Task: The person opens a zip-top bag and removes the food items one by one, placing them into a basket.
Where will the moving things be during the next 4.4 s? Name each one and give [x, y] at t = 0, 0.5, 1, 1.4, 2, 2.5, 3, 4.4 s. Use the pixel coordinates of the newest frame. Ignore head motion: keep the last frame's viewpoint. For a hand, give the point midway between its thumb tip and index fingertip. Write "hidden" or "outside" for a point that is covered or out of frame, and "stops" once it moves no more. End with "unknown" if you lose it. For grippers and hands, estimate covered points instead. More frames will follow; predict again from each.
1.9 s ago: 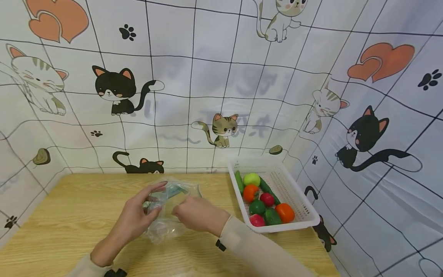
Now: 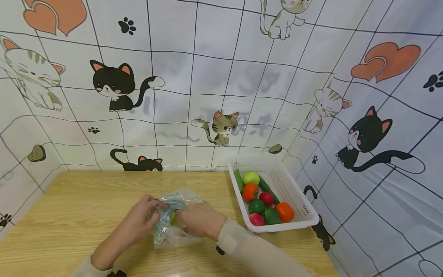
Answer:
clear zip-top bag: [174, 219] [172, 216] [174, 217] [176, 219] [174, 219] [172, 214] [168, 209] [165, 205]
green apple: [175, 219] [175, 220] [176, 222] [177, 224] [178, 218] [178, 213] [188, 203] [236, 177]
left hand: [166, 212] [163, 212] [168, 213] [171, 214] [169, 212] [164, 208] [160, 200] [152, 195]
right hand: [185, 223] [179, 221] [176, 221] [177, 224] [180, 219] [180, 213] [191, 205] [238, 178]

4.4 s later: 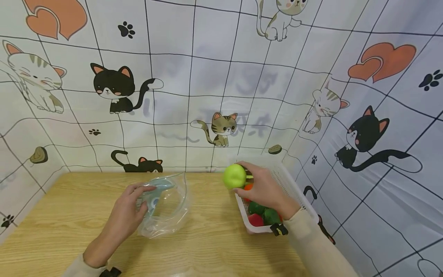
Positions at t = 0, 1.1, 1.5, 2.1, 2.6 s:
clear zip-top bag: [164, 205] [160, 205] [155, 204] [144, 199] [133, 197]
green apple: [235, 177] [261, 175] [264, 180] [265, 183] [265, 184]
left hand: [152, 196] [148, 196] [142, 194] [130, 190] [132, 198]
right hand: [237, 178] [264, 175] [268, 183] [269, 182] [263, 178]

